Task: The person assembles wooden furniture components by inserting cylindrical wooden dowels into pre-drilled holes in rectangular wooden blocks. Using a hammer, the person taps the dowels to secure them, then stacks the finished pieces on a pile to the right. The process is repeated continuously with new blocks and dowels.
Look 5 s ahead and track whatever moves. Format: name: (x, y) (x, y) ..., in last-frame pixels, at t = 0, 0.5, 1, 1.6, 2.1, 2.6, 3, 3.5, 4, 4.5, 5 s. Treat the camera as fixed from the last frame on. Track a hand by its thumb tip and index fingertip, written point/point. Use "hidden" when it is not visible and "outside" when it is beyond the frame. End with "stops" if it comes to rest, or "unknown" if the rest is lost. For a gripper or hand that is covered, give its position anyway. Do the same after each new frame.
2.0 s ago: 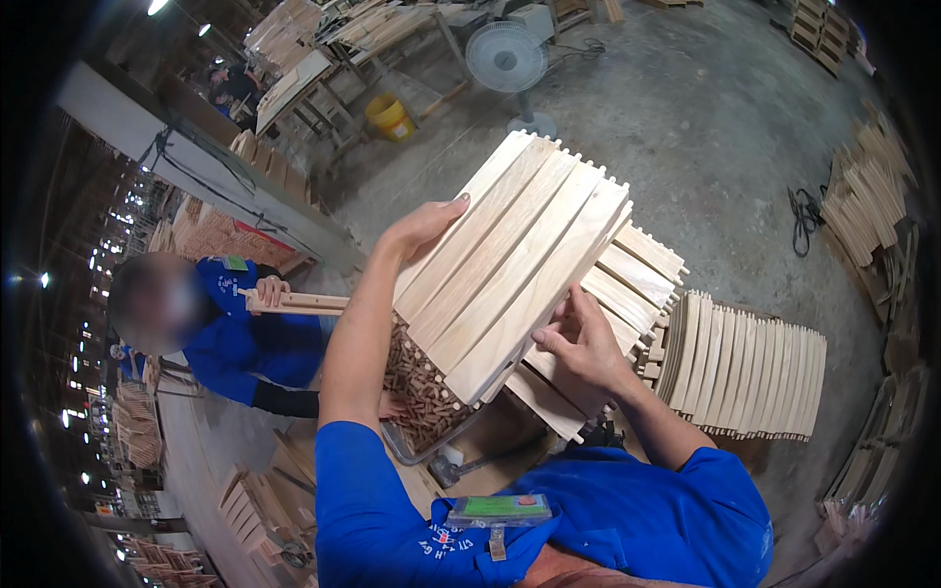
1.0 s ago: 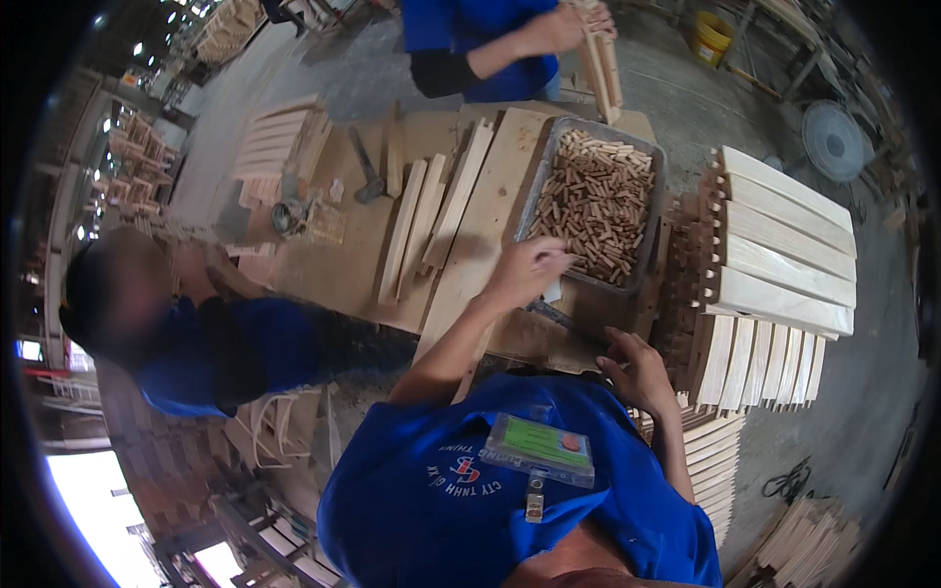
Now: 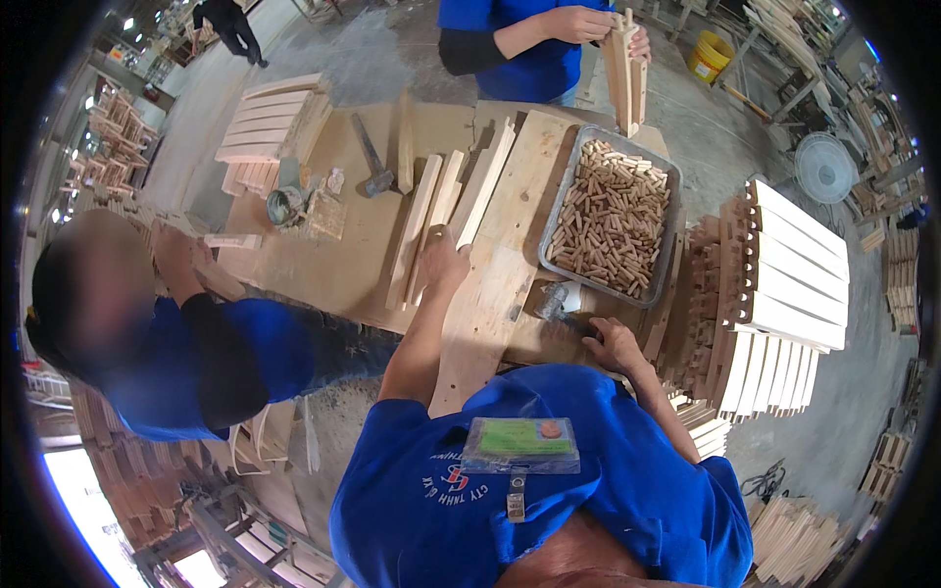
pair of drilled wooden blocks: (426, 220) (432, 211) (429, 209) (424, 221) (447, 240) (548, 257) (525, 241) (510, 216) (499, 213) (474, 260) (477, 283)
left hand: (467, 244)/(446, 228) (436, 251)/(411, 225) (431, 275)/(397, 232) (435, 253)/(401, 227) (445, 298)/(423, 263) (531, 325)/(502, 265) (461, 258)/(485, 258) (494, 253)/(495, 224) (522, 268)/(520, 232) (498, 296)/(484, 243) (507, 307)/(466, 256)
right hand: (586, 341)/(592, 320) (587, 339)/(593, 319) (583, 338)/(591, 318) (583, 339)/(591, 317) (548, 335)/(550, 309) (541, 292)/(529, 267) (554, 248)/(561, 226) (549, 220)/(542, 199) (541, 260)/(537, 221) (512, 296)/(509, 257) (598, 242)/(602, 241)

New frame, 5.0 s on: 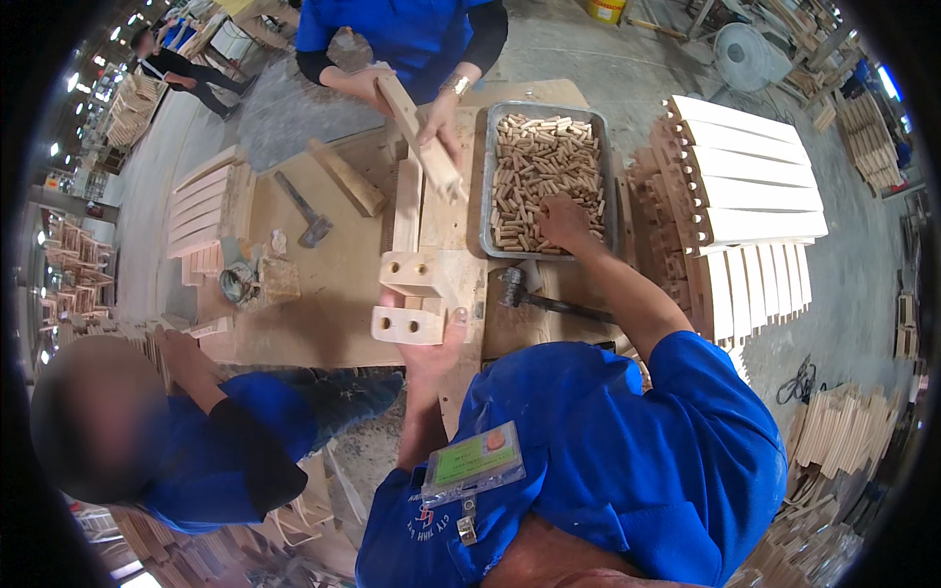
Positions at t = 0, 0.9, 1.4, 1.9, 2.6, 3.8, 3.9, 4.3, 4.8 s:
pair of drilled wooden blocks: (416, 298) (442, 281) (457, 276) (470, 281) (443, 283) (476, 278) (477, 277) (458, 283) (464, 279)
small wooden dowel: hidden (457, 219) (400, 259) (414, 260) (415, 244) hidden hidden (435, 239) (445, 235)
small wooden dowel: hidden hidden hidden hidden hidden (432, 247) (435, 246) (466, 237) (473, 231)
left hand: (457, 311)/(402, 275) (491, 308)/(423, 260) (493, 303)/(435, 258) (496, 302)/(443, 259) (482, 304)/(423, 259) (501, 306)/(446, 250) (502, 307)/(448, 251) (492, 308)/(435, 257) (494, 307)/(437, 260)
right hand: (540, 214)/(545, 212) (464, 211)/(456, 203) (412, 261)/(411, 246) (426, 263)/(426, 239) (532, 206)/(534, 203) (465, 252)/(469, 236) (463, 253)/(468, 235) (532, 215)/(537, 212) (529, 199)/(531, 192)

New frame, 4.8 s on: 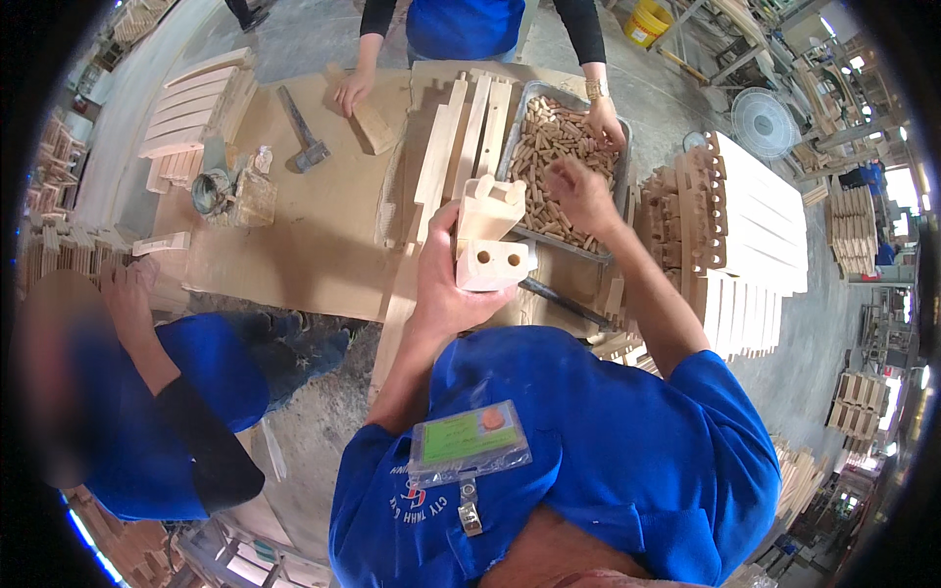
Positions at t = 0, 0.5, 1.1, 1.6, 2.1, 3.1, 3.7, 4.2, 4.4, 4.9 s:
pair of drilled wooden blocks: (491, 238) (494, 233) (487, 235) (463, 225) (472, 231) (485, 235) (395, 201) (573, 213) (570, 242) (448, 267)
small wooden dowel: (484, 187) (490, 180) (493, 172) (447, 169) (456, 176) (483, 182) (238, 140) hidden hidden hidden
small wooden dowel: (515, 191) (520, 184) (497, 176) (479, 171) (487, 180) (512, 186) (232, 154) hidden hidden hidden
small wooden dowel: hidden (535, 222) (480, 227) (450, 231) (459, 244) (484, 243) (233, 189) hidden hidden hidden
small wooden dowel: hidden hidden hidden hidden hidden (518, 256) (230, 204) hidden hidden hidden
left hand: (512, 275)/(470, 209) (516, 273)/(471, 199) (521, 270)/(475, 196) (494, 264)/(455, 204) (504, 266)/(458, 202) (520, 266)/(469, 197) (365, 183)/(362, 153) (413, 228)/(484, 199) (435, 302)/(526, 283) (478, 316)/(401, 244)
right hand: (553, 180)/(555, 174) (560, 220)/(547, 201) (532, 251)/(521, 227) (538, 180)/(538, 173) (536, 196)/(538, 190) (550, 260)/(541, 233) (528, 387)/(509, 333) (566, 242)/(572, 157) (507, 310)/(519, 183) (442, 319)/(436, 247)

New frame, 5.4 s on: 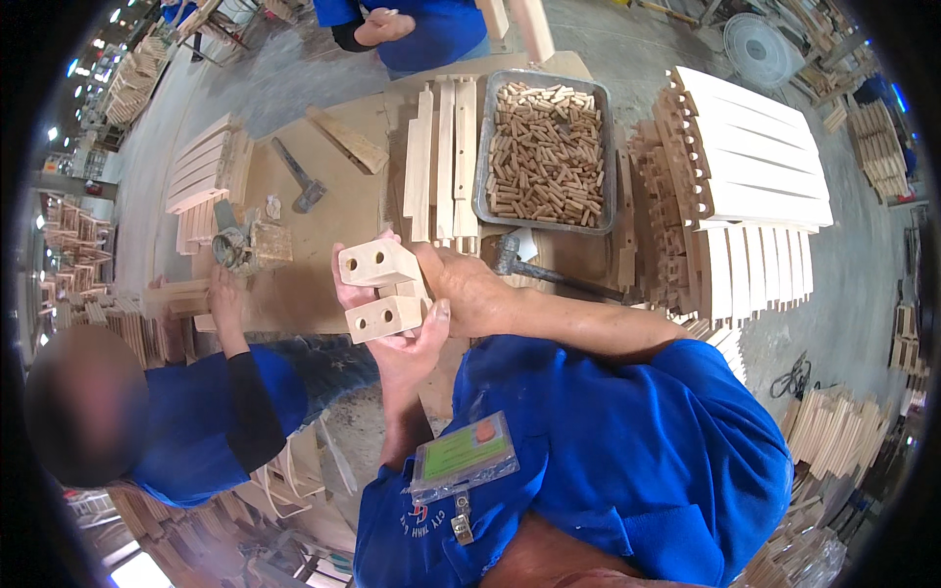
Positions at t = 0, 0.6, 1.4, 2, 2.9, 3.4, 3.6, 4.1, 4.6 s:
pair of drilled wooden blocks: (385, 291) (381, 283) (412, 252) (424, 252) (391, 264) (411, 253) (406, 251) (404, 254) (395, 260)
small wooden dowel: hidden hidden (346, 215) (355, 231) (362, 221) (384, 209) (383, 206) (381, 209) (363, 218)
small wooden dowel: hidden hidden hidden hidden hidden (441, 158) (386, 205) (378, 205) (370, 205)
left hand: (439, 300)/(347, 246) (427, 288)/(362, 251) (448, 276)/(386, 221) (458, 273)/(394, 220) (437, 277)/(378, 233) (449, 273)/(396, 225) (445, 270)/(395, 224) (446, 273)/(392, 225) (439, 272)/(390, 243)
right hand: (418, 320)/(411, 257) (541, 188)/(546, 180) (361, 210)/(345, 202) (369, 212)/(368, 201) (559, 180)/(569, 181) (453, 156)/(444, 150) (398, 203)/(397, 187) (403, 203)/(401, 188) (376, 223)/(395, 205)

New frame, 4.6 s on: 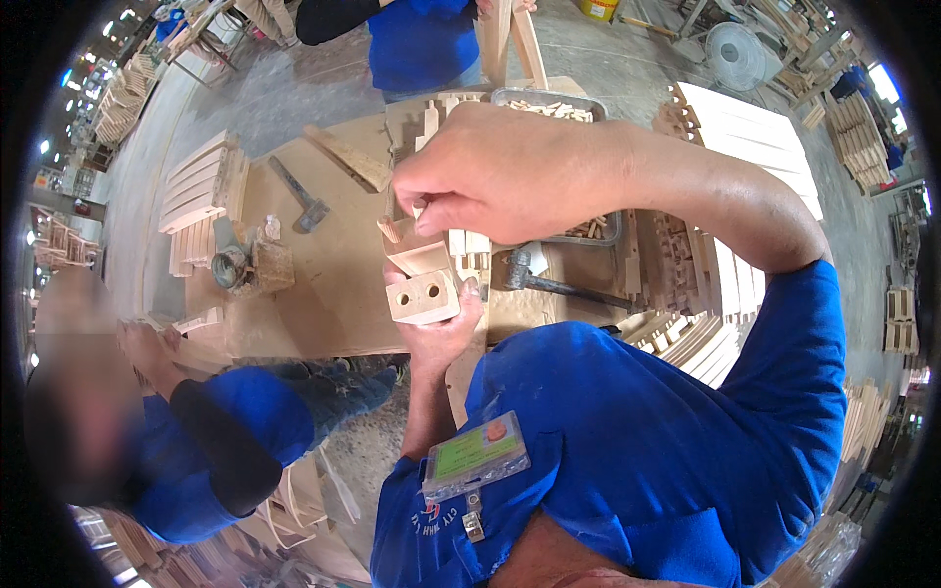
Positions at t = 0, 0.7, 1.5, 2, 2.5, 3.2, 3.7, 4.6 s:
pair of drilled wooden blocks: (422, 273) (429, 283) (422, 275) (413, 253) (446, 263) (432, 255) (422, 249) (427, 247)
small wooden dowel: (388, 231) (397, 237) (386, 237) (381, 213) hidden hidden (387, 204) (397, 204)
small wooden dowel: (419, 210) (419, 221) (418, 224) (407, 198) hidden hidden (417, 189) (425, 189)
left hand: (468, 285)/(417, 256) (474, 289)/(417, 248) (466, 289)/(410, 252) (457, 265)/(404, 231) (482, 261)/(426, 213) (473, 264)/(443, 239) (464, 259)/(400, 219) (465, 258)/(410, 218)
right hand: (427, 229)/(443, 211) (430, 237)/(448, 213) (541, 212)/(532, 205) (523, 165)/(515, 155) (459, 266)/(427, 256) (429, 273)/(429, 247) (504, 126)/(506, 138) (525, 164)/(520, 161)

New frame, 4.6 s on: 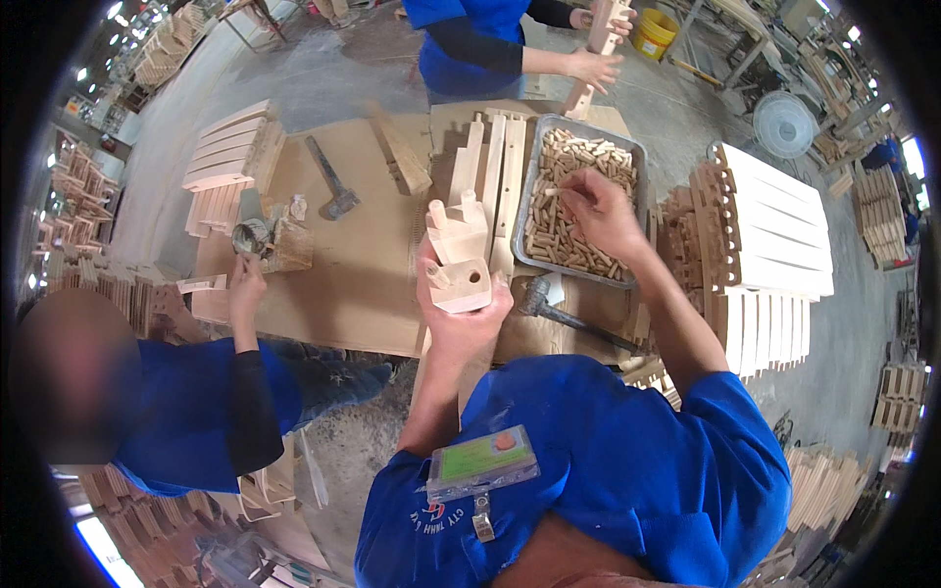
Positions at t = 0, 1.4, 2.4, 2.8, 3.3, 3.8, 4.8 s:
pair of drilled wooden blocks: (460, 262) (440, 253) (445, 276) (440, 264) (463, 267) (464, 273) (470, 273)
dark-handled hammer with wrapped head: (559, 312) (553, 299) (559, 309) (626, 192) (520, 218) (522, 209) (495, 191)
small wooden dowel: (438, 213) (414, 206) (402, 229) (423, 219) (460, 217) (463, 227) (469, 232)
small wooden dowel: (469, 204) (441, 197) (425, 227) (448, 220) hidden hidden (500, 237)
small wooden dowel: (437, 273) (416, 258) (386, 282) (406, 273) (438, 266) (438, 279) (446, 282)
small wooden dowel: (556, 191) (440, 251) (410, 284) (432, 278) (470, 273) (470, 285) (477, 287)
left hand: (495, 280)/(450, 231) (478, 271)/(442, 237) (472, 293)/(435, 249) (481, 295)/(446, 249) (500, 298)/(470, 233) (499, 304)/(467, 238) (501, 306)/(469, 240)
right hand: (566, 198)/(562, 193) (567, 314)/(570, 294) (565, 327)/(565, 330) (618, 240)/(609, 236) (567, 259)/(556, 218) (576, 240)/(565, 212) (561, 221)/(557, 194)

